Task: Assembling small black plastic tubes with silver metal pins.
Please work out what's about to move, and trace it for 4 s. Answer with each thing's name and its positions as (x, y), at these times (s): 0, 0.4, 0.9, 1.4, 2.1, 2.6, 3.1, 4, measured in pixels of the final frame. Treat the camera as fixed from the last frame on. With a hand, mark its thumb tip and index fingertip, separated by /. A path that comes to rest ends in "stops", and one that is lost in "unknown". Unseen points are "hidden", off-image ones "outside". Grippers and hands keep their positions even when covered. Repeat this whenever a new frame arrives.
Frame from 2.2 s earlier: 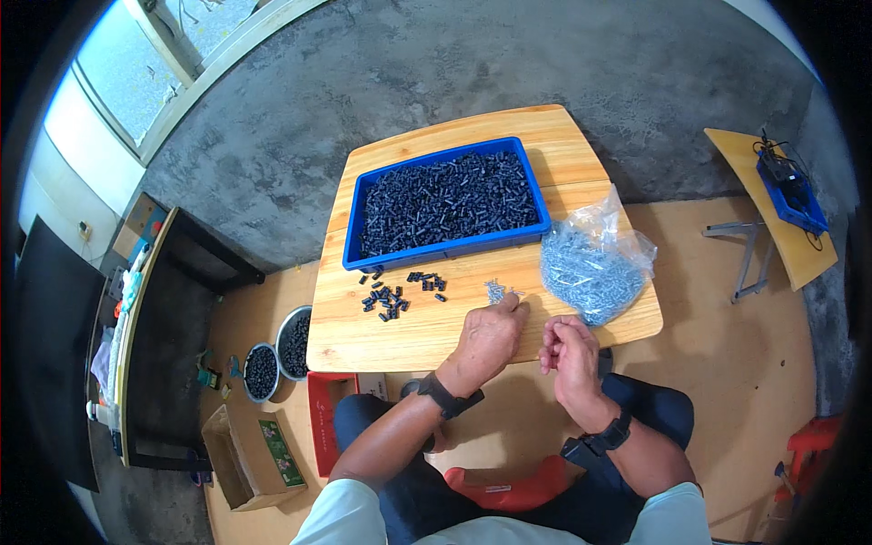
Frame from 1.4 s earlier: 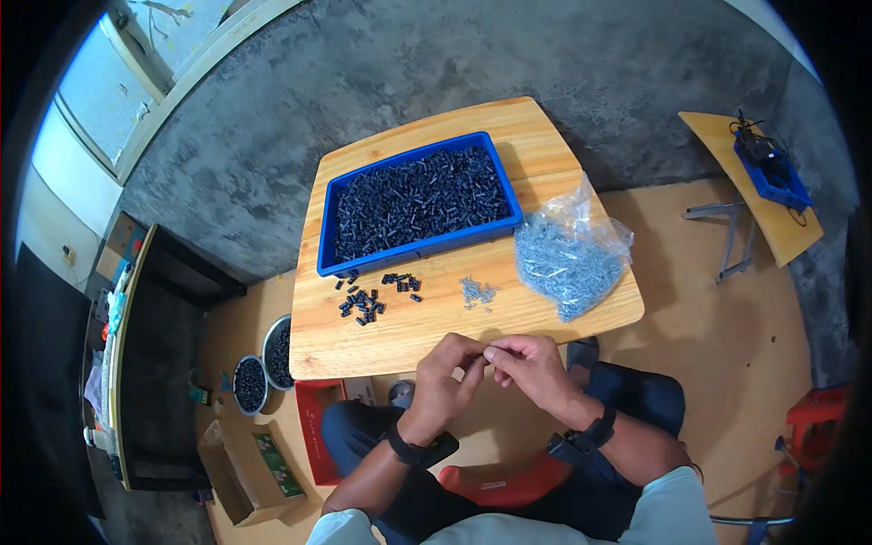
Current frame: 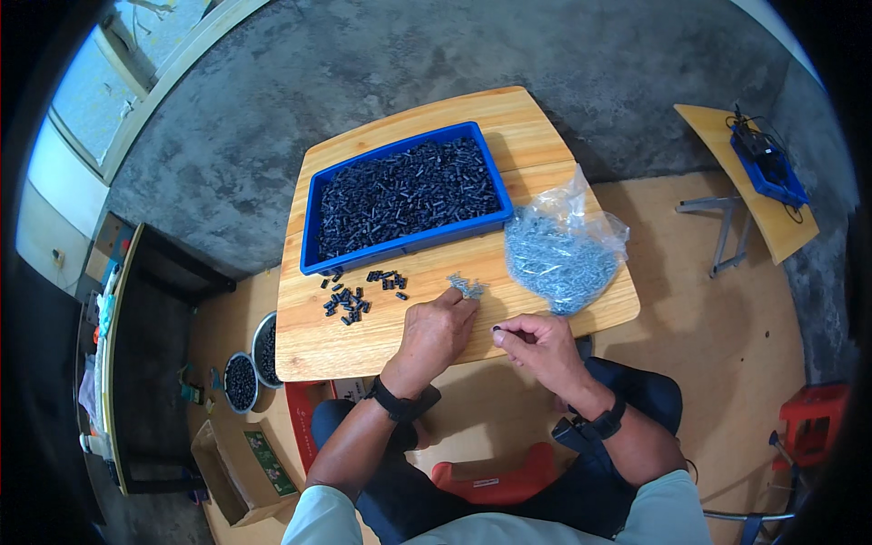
small black plastic tube: (497, 328) (492, 331) (490, 333) (465, 353) (451, 421) (461, 449) (463, 452) (451, 470)
silver metal pin: hidden hidden hidden (458, 358) (444, 427) hidden hidden (445, 477)
left hand: (473, 313)/(473, 307) (463, 327)/(463, 322) (457, 362)/(460, 353) (456, 369)/(458, 353) (437, 428)/(438, 423) (434, 471)/(442, 449) (438, 471)/(443, 462) (441, 478)/(447, 475)
right hand: (495, 336)/(494, 336) (492, 337)/(491, 333) (486, 342)/(485, 341) (466, 361)/(463, 357) (454, 429)/(454, 418) (452, 454)/(451, 445) (452, 460)/(451, 450) (454, 478)/(451, 469)

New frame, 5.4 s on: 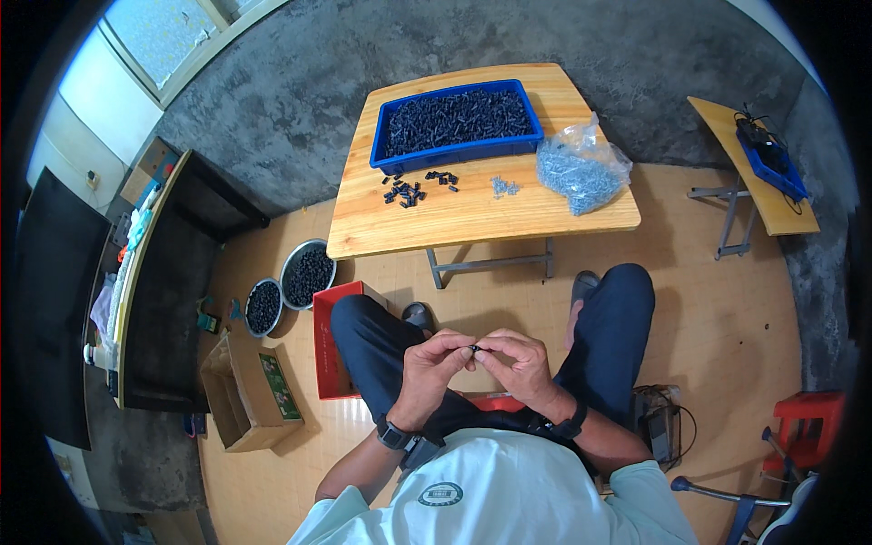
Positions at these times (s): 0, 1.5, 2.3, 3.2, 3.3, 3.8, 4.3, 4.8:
small black plastic tube: (474, 349) (469, 336) (473, 343) (483, 304) (480, 303) (483, 272) (484, 246) (479, 241)
silver metal pin: (470, 347) (466, 333) (471, 342) (479, 304) (477, 303) hidden hidden hidden
left hand: (468, 350)/(475, 343) (459, 337)/(466, 329) (464, 348)/(469, 336) (463, 320)/(463, 284) (464, 316)/(460, 283) (485, 311)/(484, 292) (469, 256)/(467, 239) (457, 207)/(455, 199)
right hand: (480, 356)/(480, 346) (473, 345)/(472, 332) (475, 354)/(477, 338) (489, 310)/(480, 305) (487, 308)/(478, 303) (489, 305)/(476, 305) (487, 247)/(477, 253) (481, 244)/(474, 248)

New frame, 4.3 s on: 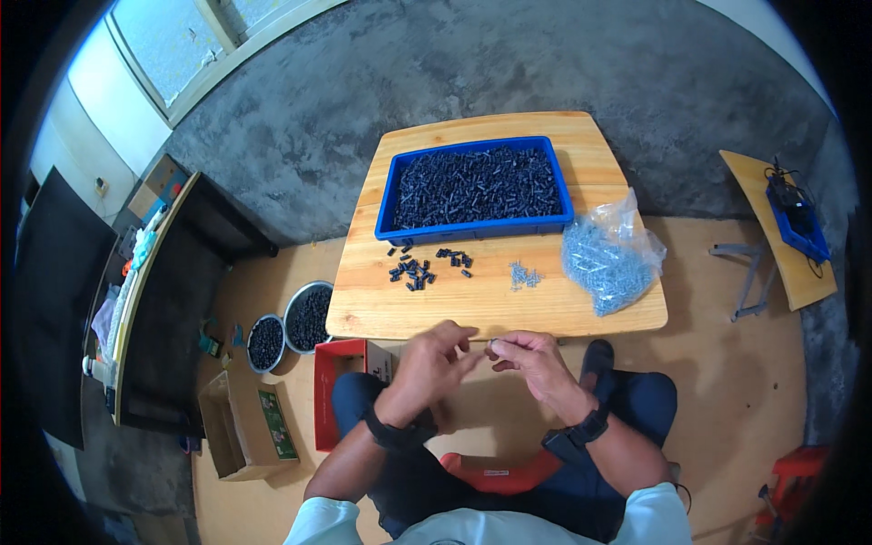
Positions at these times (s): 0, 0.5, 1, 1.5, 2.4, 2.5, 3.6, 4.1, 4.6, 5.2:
small black plastic tube: hidden hidden hidden hidden hidden hidden hidden hidden (459, 262) (451, 291)
left hand: (476, 354)/(475, 335) (467, 288)/(465, 278) (441, 305)/(437, 297) (464, 311)/(439, 272) (460, 288)/(451, 258) (457, 289)/(448, 260) (440, 263)/(439, 259) (445, 258)/(446, 251) (451, 262)/(456, 255) (452, 294)/(446, 295)

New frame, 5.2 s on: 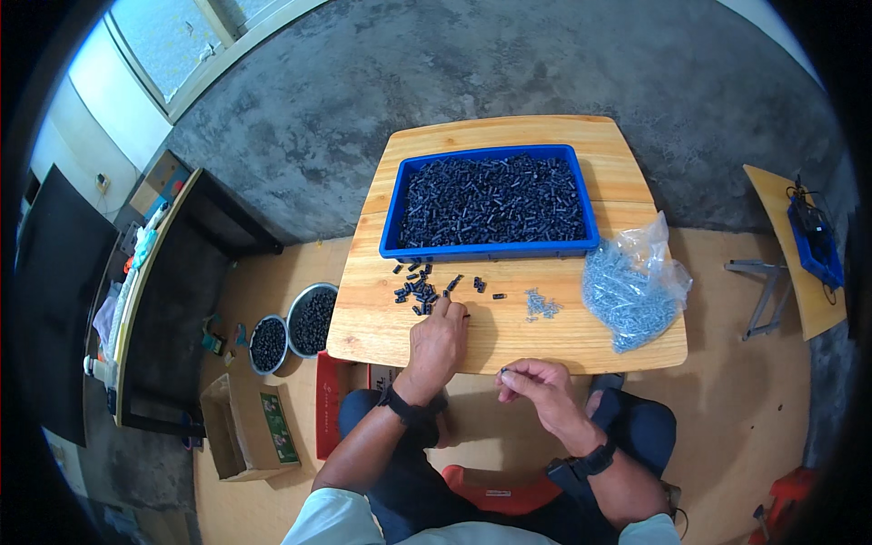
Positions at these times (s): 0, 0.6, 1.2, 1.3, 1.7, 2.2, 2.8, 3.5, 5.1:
small black plastic tube: (504, 371) (495, 388) (492, 404) (493, 407) (490, 405) (492, 405) (491, 403) hidden (495, 400)
small black plastic tube: (465, 315) (491, 385) (485, 400) (485, 403) (481, 395) (487, 399) (484, 398) (487, 398) hidden
left hand: (466, 318)/(459, 318) (487, 386)/(494, 376) (482, 404)/(493, 393) (481, 410)/(492, 397) (477, 399)/(484, 388) (484, 403)/(490, 393) (481, 401)/(487, 394) (484, 400)/(490, 391) (498, 416)/(498, 390)
right hand: (506, 378)/(497, 376) (499, 392)/(494, 389) (495, 413)/(494, 403) (494, 416)/(493, 407) stops

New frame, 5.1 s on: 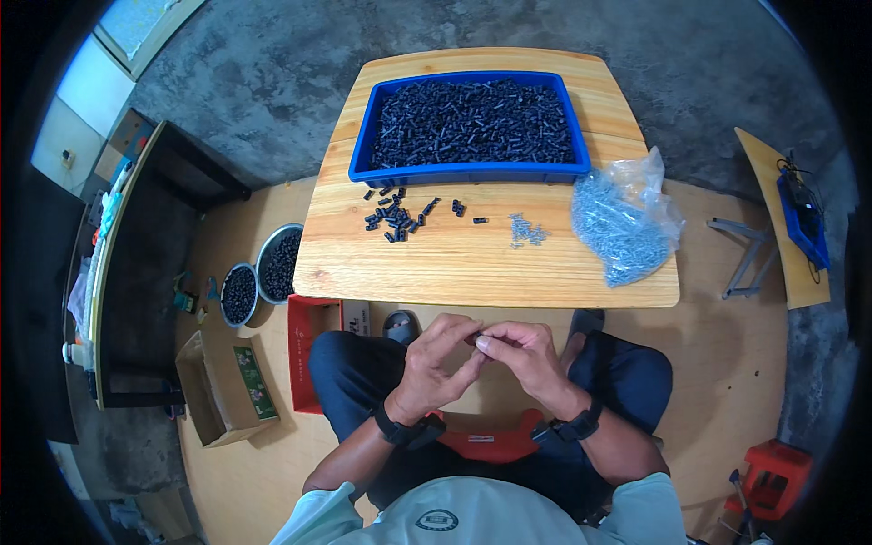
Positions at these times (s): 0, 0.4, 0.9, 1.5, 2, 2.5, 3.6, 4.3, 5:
small black plastic tube: (477, 337) (475, 342) hidden hidden hidden hidden (459, 367) (456, 376) (384, 360)
left hand: (482, 354)/(481, 324) (484, 353)/(481, 325) (484, 351)/(481, 327) (478, 366)/(473, 344) (482, 371)/(470, 359) (479, 370)/(466, 360) (464, 376)/(454, 366) (467, 384)/(458, 363) (403, 365)/(380, 336)
right hand: (481, 342)/(474, 340) (483, 339)/(476, 340) (484, 337)/(474, 337) (475, 352)/(467, 356) (475, 359)/(472, 363) (476, 357)/(471, 362) (471, 361)/(461, 371) (463, 375)/(457, 379) (465, 369)/(457, 378)

